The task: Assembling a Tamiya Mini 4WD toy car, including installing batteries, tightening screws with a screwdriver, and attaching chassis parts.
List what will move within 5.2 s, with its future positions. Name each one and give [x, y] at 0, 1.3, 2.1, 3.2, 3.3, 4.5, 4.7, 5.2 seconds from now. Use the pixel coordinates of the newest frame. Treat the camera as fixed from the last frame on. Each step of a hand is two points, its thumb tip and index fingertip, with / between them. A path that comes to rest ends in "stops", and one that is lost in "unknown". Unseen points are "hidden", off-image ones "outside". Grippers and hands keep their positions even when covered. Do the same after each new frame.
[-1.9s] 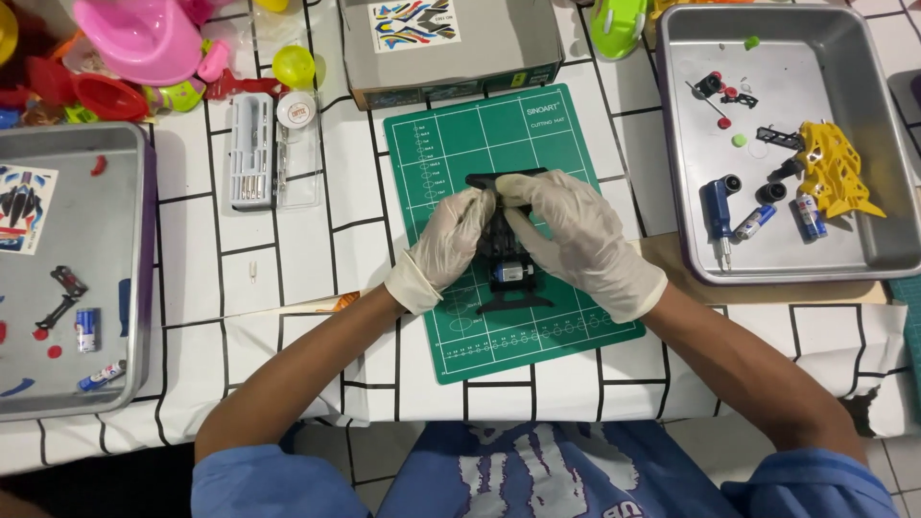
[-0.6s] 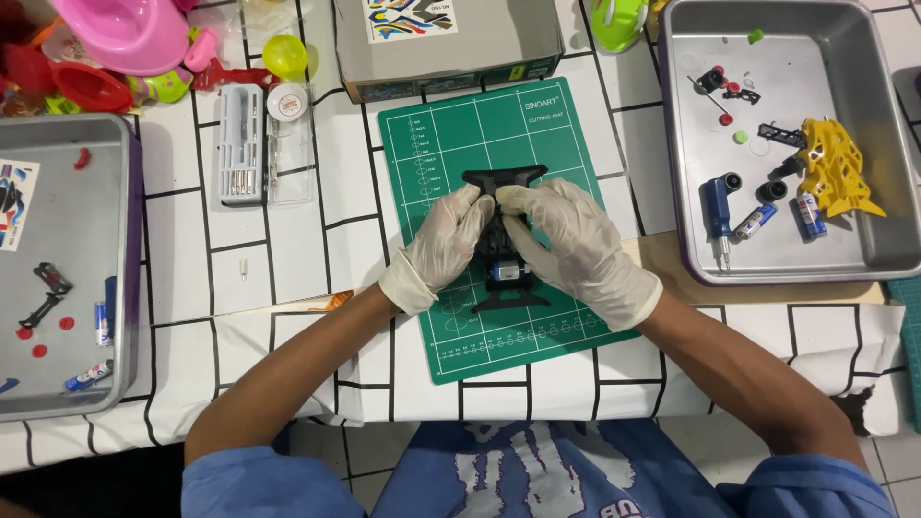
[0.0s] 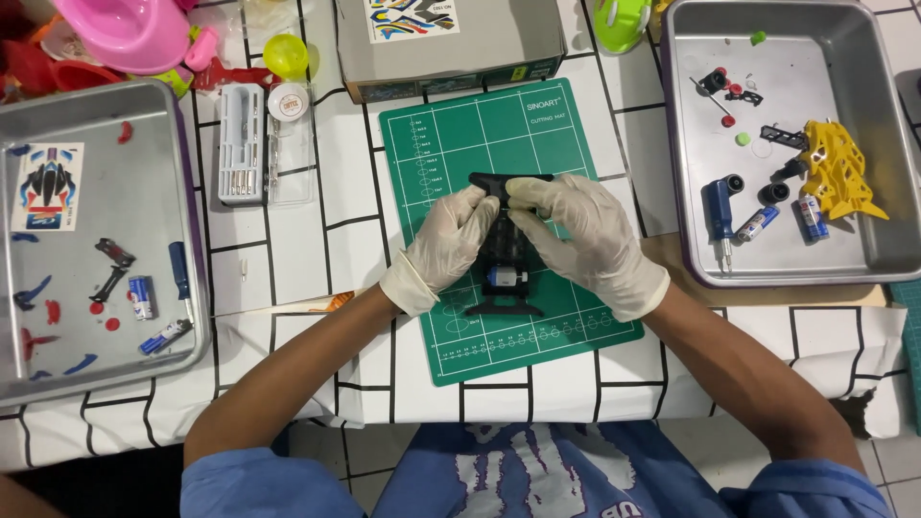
left hand: [485, 205]/[504, 201] [484, 209]/[501, 207] [499, 202]/[514, 213] [490, 208]/[498, 215] [490, 207]/[500, 216] [492, 206]/[482, 224] [493, 206]/[489, 229] [488, 212]/[467, 222]
right hand: [504, 202]/[512, 190] [505, 201]/[522, 183] [492, 211]/[507, 187] [504, 217]/[503, 199] [507, 221]/[502, 205] [837, 199]/[866, 161] [847, 208]/[864, 178] [803, 210]/[831, 204]

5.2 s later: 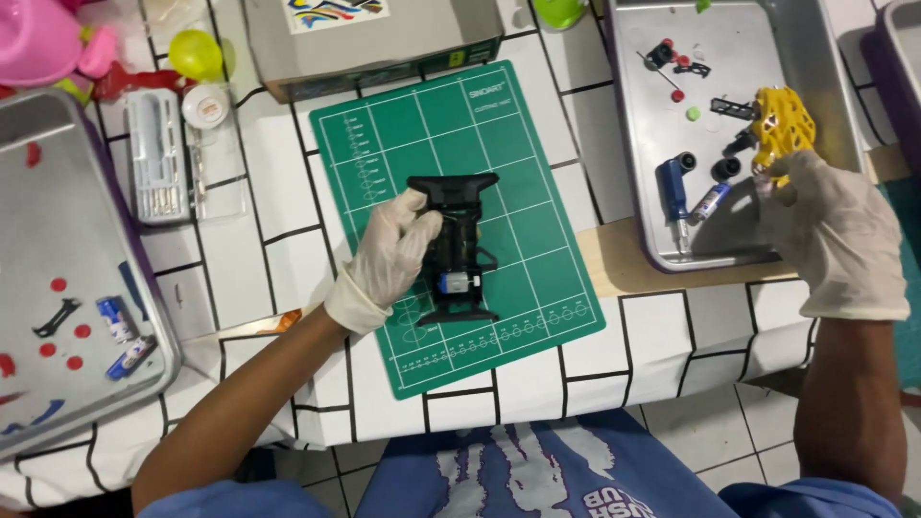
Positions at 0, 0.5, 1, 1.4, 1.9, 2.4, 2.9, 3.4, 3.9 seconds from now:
yellow car body shell: [783, 129] [770, 122] [772, 122] [758, 149] stops
black perforated plastic plate: [732, 108] [732, 108] [732, 108] [723, 104] hidden hidden hidden hidden [703, 119]
small black plastic clip: [685, 69] [685, 69] [685, 69] [685, 69] [685, 69] [685, 69] [679, 62] [575, 147] [468, 216]
right hand: [757, 187]/[785, 179] [760, 183]/[773, 173] [770, 156]/[776, 107] [739, 121]/[732, 90] [766, 95]/[779, 40] [712, 80]/[696, 45] [700, 76]/[669, 60] [591, 145]/[586, 91] [481, 221]/[462, 163]

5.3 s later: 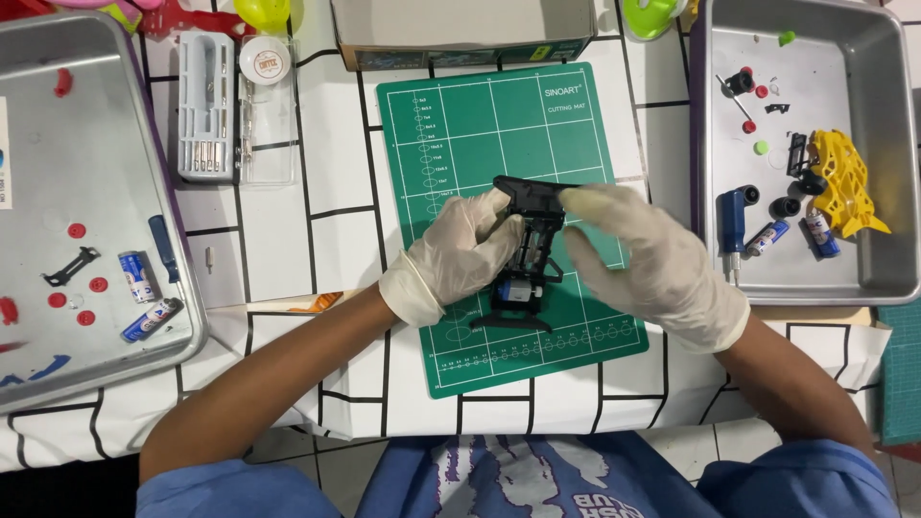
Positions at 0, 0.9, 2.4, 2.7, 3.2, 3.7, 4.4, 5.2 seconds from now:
black perforated plastic plate: [797, 154] [797, 154] [805, 142] [790, 143] [780, 144] [789, 138] [725, 138] [540, 203]
left hand: [527, 222]/[534, 243] [549, 221]/[551, 182] [519, 201]/[502, 227] [509, 197]/[499, 222] [512, 202]/[523, 214] [512, 200]/[499, 228] [510, 207]/[484, 229] [516, 210]/[544, 200]
right hand: [576, 211]/[579, 180] [541, 225]/[556, 171] [806, 178]/[815, 131] [824, 166]/[815, 126] [866, 93]/[817, 106] [864, 112]/[814, 121] [740, 157]/[767, 100] [540, 218]/[554, 177]

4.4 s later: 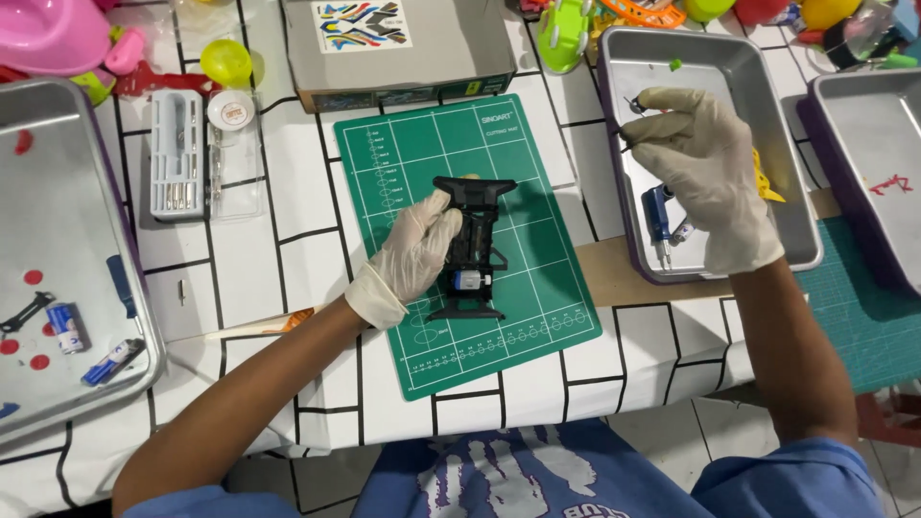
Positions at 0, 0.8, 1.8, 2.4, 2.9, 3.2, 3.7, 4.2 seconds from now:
black toy car chassis: [471, 248] [474, 248] [475, 253] [483, 249] [511, 259] [499, 274] [487, 267] [472, 265]
black perforated plastic plate: [626, 138] [473, 194] hidden hidden hidden hidden hidden hidden
left hand: [456, 210]/[434, 231] [462, 213]/[486, 203] [458, 219]/[469, 219] [480, 220]/[484, 212] [503, 255]/[500, 240] [474, 249]/[484, 244] [482, 214]/[476, 238] [462, 205]/[444, 238]
right hand: [635, 149]/[646, 102] [480, 214]/[485, 176] [489, 222]/[490, 217] [506, 218]/[511, 220] [515, 241]/[512, 229] [510, 255]/[513, 246] [508, 230]/[502, 233] [495, 196]/[504, 240]

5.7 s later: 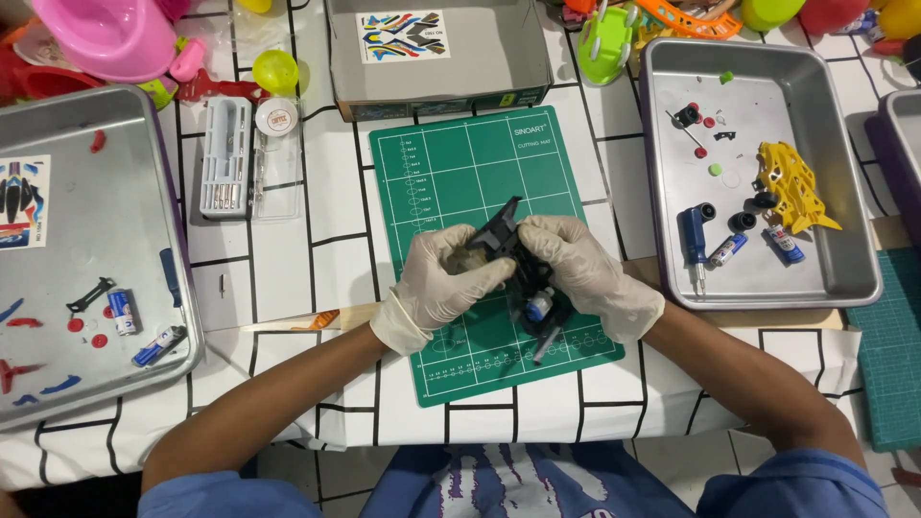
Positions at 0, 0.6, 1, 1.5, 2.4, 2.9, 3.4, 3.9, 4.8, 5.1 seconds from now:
black toy car chassis: [521, 276] [514, 270] [493, 235] [488, 241] [465, 262] stops
black toy wheel: [764, 200] [764, 200] [762, 204] [759, 208] [744, 172] [742, 164] [740, 167] [788, 152] [545, 218] [541, 231]
thin metal axle: [684, 129] [684, 129] [684, 129] [684, 129] [684, 129] [684, 129] hidden hidden [536, 251] [525, 241]
left hand: [513, 265]/[496, 265] [510, 239]/[506, 239] [481, 224]/[474, 233] [464, 209]/[462, 227] [458, 318]/[414, 284] [667, 188]/[644, 183] [661, 117]/[679, 109] [674, 126]/[692, 121] [527, 259]/[536, 262] [524, 243]/[527, 258]
right hand: [516, 233]/[519, 255] [512, 234]/[523, 256] [757, 181]/[744, 151] [776, 223]/[761, 210] [751, 154]/[742, 149] [769, 173]/[750, 151] [750, 183]/[739, 160] [791, 168]/[792, 148] [549, 229]/[544, 206] [542, 244]/[548, 215]

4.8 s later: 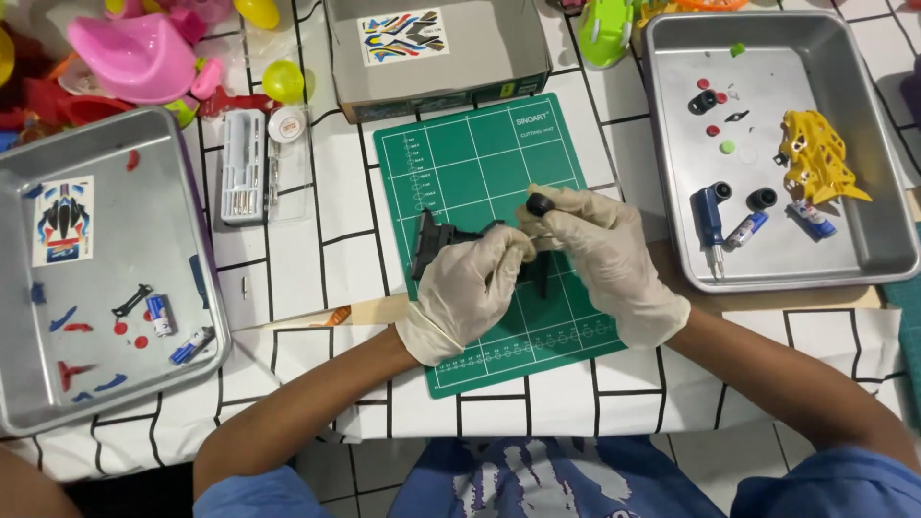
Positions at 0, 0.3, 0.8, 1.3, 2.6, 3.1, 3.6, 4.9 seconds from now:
black toy car chassis: [472, 248] [472, 248] [472, 248] [472, 248] [494, 259] [486, 242] [481, 241] [490, 258]
black toy wheel: [538, 204] [537, 215] [535, 219] [538, 220] [610, 212] hidden hidden [526, 288]
thin metal axle: [530, 237] [519, 227] [520, 227] [525, 227] [571, 218] [535, 290] [521, 272] [518, 263]
left hand: [519, 246]/[529, 249] [516, 230]/[521, 245] [520, 223]/[515, 253] [524, 219]/[525, 258] [512, 250]/[525, 222] [510, 287]/[502, 221] [508, 265]/[491, 216] [512, 294]/[492, 231]
right hand: [540, 215]/[535, 193] [537, 230]/[542, 201] [520, 236]/[532, 209] [532, 234]/[540, 211] [608, 225]/[621, 203] [555, 333]/[536, 306] [545, 312]/[526, 289] [534, 291]/[531, 276]

